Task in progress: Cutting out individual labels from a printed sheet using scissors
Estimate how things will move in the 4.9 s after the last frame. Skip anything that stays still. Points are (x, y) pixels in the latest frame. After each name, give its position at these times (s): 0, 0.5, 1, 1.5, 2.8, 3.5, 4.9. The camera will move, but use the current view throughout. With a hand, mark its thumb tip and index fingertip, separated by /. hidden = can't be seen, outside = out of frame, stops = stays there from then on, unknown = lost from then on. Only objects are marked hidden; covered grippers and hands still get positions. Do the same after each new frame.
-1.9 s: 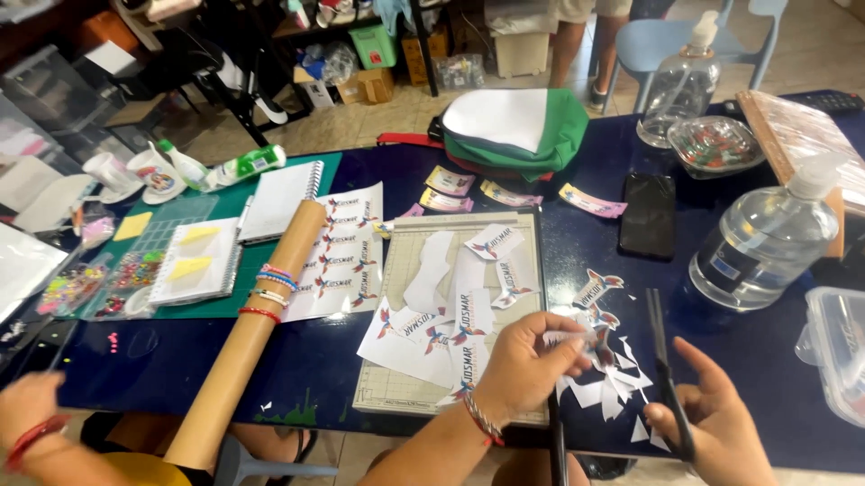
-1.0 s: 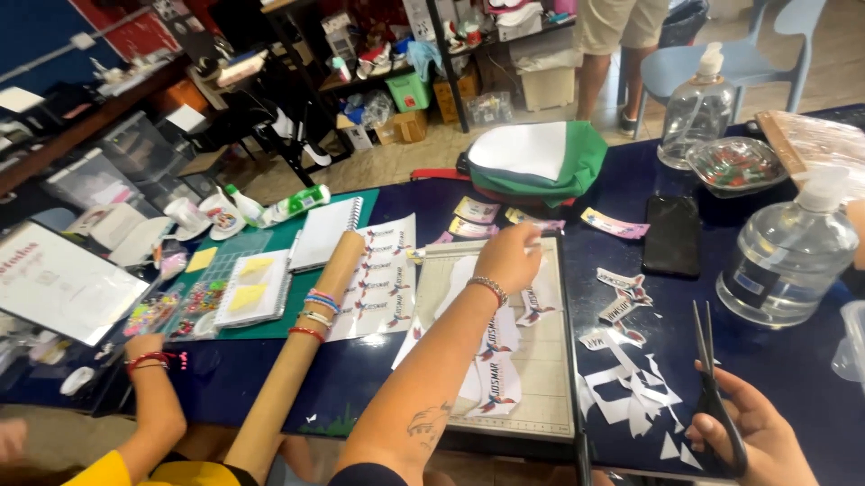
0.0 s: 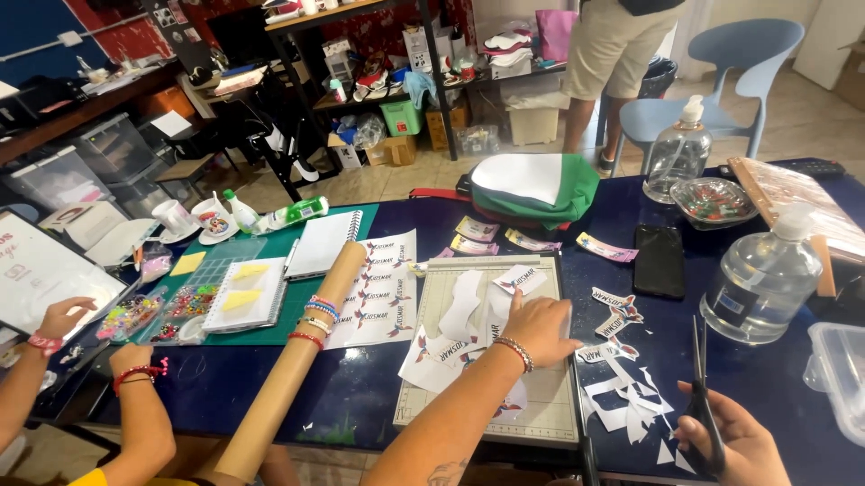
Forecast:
black-handled scissors: (700, 394) (700, 395) (663, 480) outside outside outside outside
JOSMAR bird label piece: (563, 332) (577, 342) (564, 389) (539, 472) (554, 482) outside (577, 472)
left hand: (584, 344)/(567, 313) (591, 366)/(582, 362) (568, 417)/(564, 360) outside/(536, 434) outside/(513, 454) outside/(523, 451) outside/(534, 446)
right hand: (682, 417)/(680, 387) (677, 422)/(678, 391) outside/(634, 485) outside outside outside outside

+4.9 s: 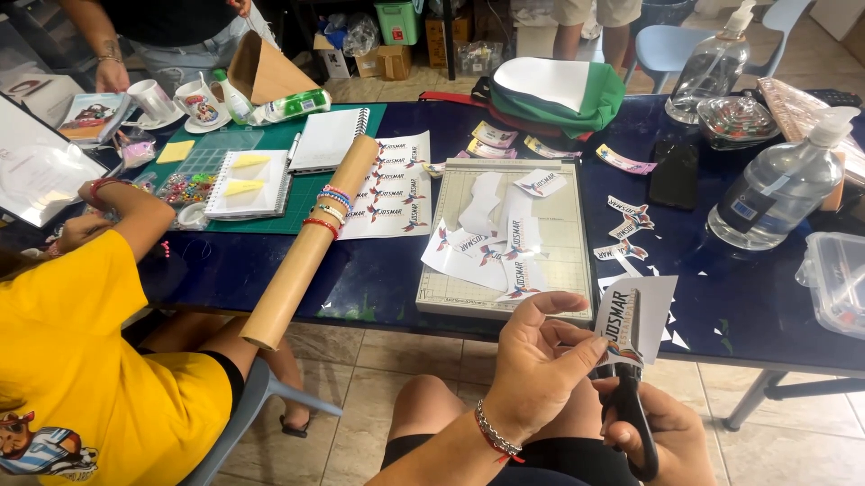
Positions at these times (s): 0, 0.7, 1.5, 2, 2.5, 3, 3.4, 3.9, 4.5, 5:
black-handled scissors: (629, 378) (625, 376) (662, 308) (690, 332) (690, 335) (689, 335) (687, 340) (679, 353) (689, 343) (681, 353)
JOSMAR bird label piece: (629, 321) (628, 320) (647, 258) (661, 285) (664, 296) (662, 300) (655, 298) (657, 298) (662, 299) (654, 294)
left hand: (602, 343)/(581, 306) (605, 344)/(601, 326) (651, 272)/(653, 253) (660, 289)/(642, 255) (665, 299)/(643, 260) (665, 304)/(642, 263) (654, 301)/(627, 259) (649, 292)/(619, 248) (655, 301)/(627, 259) (641, 291)/(609, 251)
right hand: (614, 426)/(598, 388) (601, 422)/(596, 391) (667, 327)/(627, 321) (695, 364)/(657, 336) (696, 369)/(657, 341) (693, 370)/(657, 340) (689, 377)/(657, 355) (681, 396)/(651, 374) (685, 384)/(658, 366) (675, 395)/(654, 374)

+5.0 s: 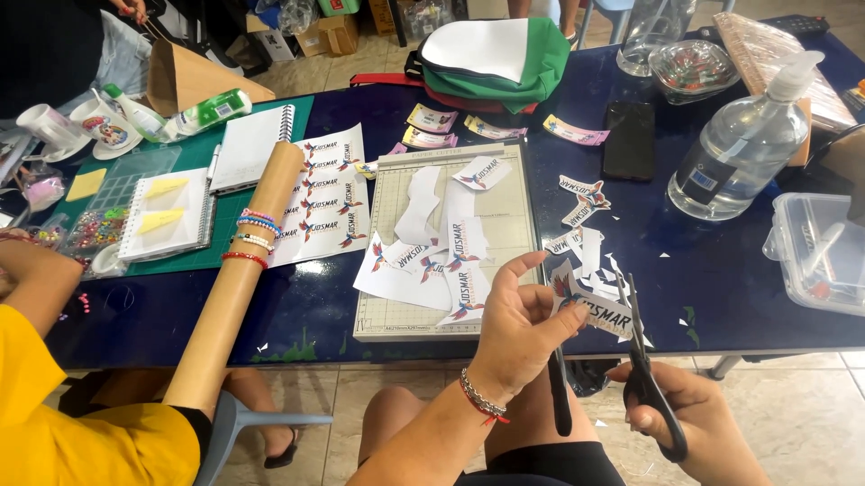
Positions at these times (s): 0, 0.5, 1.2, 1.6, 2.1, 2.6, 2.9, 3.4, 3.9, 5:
black-handled scissors: (639, 359) (640, 359) (630, 363) (624, 369) (624, 370) (625, 372) (626, 373) (624, 363) (630, 354) (633, 355)
JOSMAR bird label piece: (597, 309) (597, 319) (590, 313) (585, 312) (596, 334) (603, 338) (603, 342) (609, 360) (620, 361) (649, 354)
left hand: (581, 311)/(547, 259) (586, 322)/(559, 271) (576, 312)/(543, 260) (573, 310)/(539, 256) (590, 325)/(557, 269) (593, 333)/(567, 273) (595, 338)/(572, 280) (598, 334)/(574, 281) (606, 337)/(582, 287) (618, 340)/(597, 304)
right hand: (634, 412)/(614, 381) (638, 408)/(606, 367) (629, 422)/(605, 390) (620, 429)/(606, 395) (623, 425)/(627, 425) (617, 420)/(607, 408) (615, 418)/(594, 379) (602, 411)/(590, 377) (605, 404)/(598, 368) (608, 391)/(605, 372)

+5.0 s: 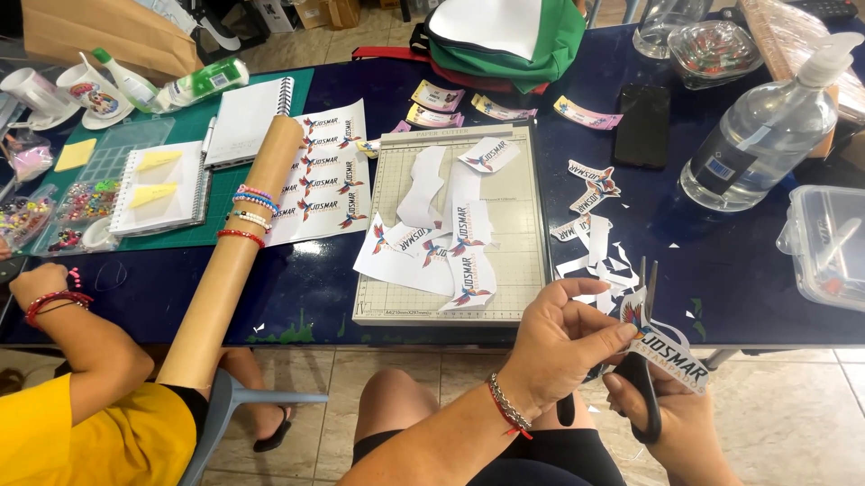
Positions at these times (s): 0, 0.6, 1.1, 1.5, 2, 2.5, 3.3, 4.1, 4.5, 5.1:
black-handled scissors: (638, 346) (640, 351) (643, 346) (644, 340) (644, 341) (637, 352) (642, 349) (641, 344) (646, 344) (644, 320)
JOSMAR bird label piece: (660, 346) (605, 331) (609, 347) (621, 352) (620, 353) (596, 336) (605, 341) (600, 331) (601, 317) (618, 277)
left hand: (628, 331)/(607, 293) (598, 306)/(582, 276) (608, 327)/(593, 283) (615, 330)/(599, 290) (614, 331)/(597, 292) (601, 315)/(578, 276) (607, 323)/(581, 275) (601, 309)/(577, 274) (599, 299)/(573, 260) (608, 271)/(581, 228)
right hand: (611, 380)/(609, 361) (621, 394)/(620, 391) (641, 397)/(615, 363) (635, 388)/(615, 361) (639, 390)/(618, 368) (634, 405)/(608, 369) (634, 402)/(615, 367) (630, 395)/(612, 363) (641, 402)/(627, 367) (642, 372)/(637, 344)

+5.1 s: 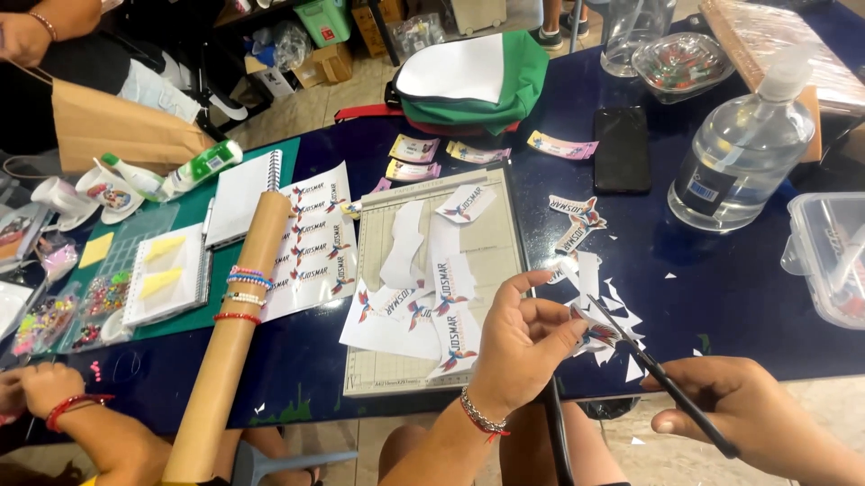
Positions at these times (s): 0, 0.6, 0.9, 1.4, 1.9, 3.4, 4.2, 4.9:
black-handled scissors: (646, 362) (647, 378) (641, 397) (637, 409) (638, 412) (629, 402) (628, 395) (630, 392)
JOSMAR bird label piece: (595, 332) (609, 348) (592, 375) (583, 413) (564, 401) (581, 406) (578, 401) (585, 406)
left hand: (582, 327)/(552, 280) (607, 347)/(600, 314) (599, 367)/(584, 341) (592, 389)/(567, 368) (589, 397)/(555, 331) (604, 400)/(586, 364) (601, 396)/(588, 368) (604, 392)/(597, 386)
right hand: (651, 423)/(643, 389) (670, 440)/(624, 401) (656, 463)/(619, 416) (652, 480)/(623, 434) outside/(625, 437) (635, 471)/(608, 426) (621, 458)/(628, 446) (618, 451)/(615, 433)

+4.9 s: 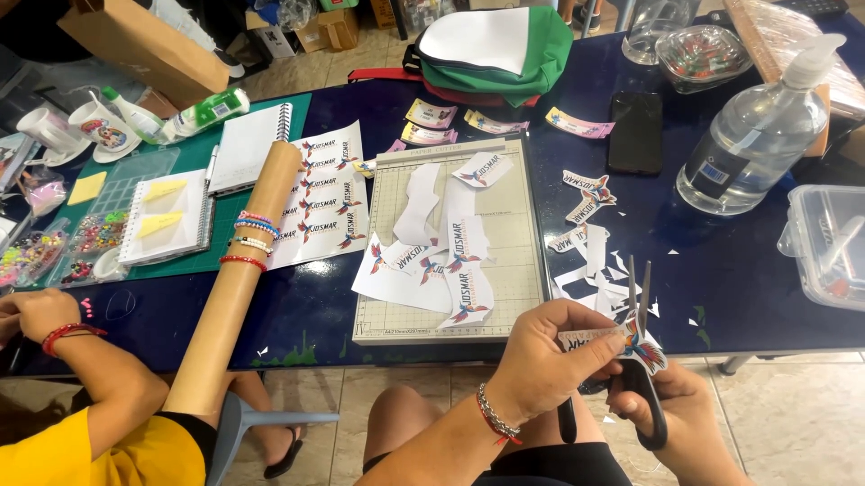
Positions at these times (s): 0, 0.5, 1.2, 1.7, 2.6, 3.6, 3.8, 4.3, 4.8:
black-handled scissors: (635, 348) (637, 344) (665, 277) (677, 281) (687, 274) (638, 389) (637, 407) (638, 424) (639, 423)
JOSMAR bird label piece: (611, 342) (603, 331) (582, 231) (600, 172) (586, 185) stops
rectangular JOSMAR bird label piece: (481, 171) (481, 171) (481, 171) (481, 171) (491, 166) (617, 350) (617, 385) (611, 417) (617, 424)
left hand: (621, 338)/(613, 334) (612, 327)/(605, 312) (571, 227)/(574, 209) (585, 157)/(575, 142) (497, 187)/(477, 149) (611, 383)/(597, 306) (610, 410)/(596, 334) (606, 439)/(588, 357) (604, 436)/(591, 375)
right hand: (621, 399)/(616, 387) (626, 392)/(605, 358) (649, 308)/(641, 292) (664, 314)/(647, 296) (669, 303)/(653, 290) (632, 446)/(598, 385) (636, 474)/(599, 404) outside/(594, 431) outside/(593, 424)

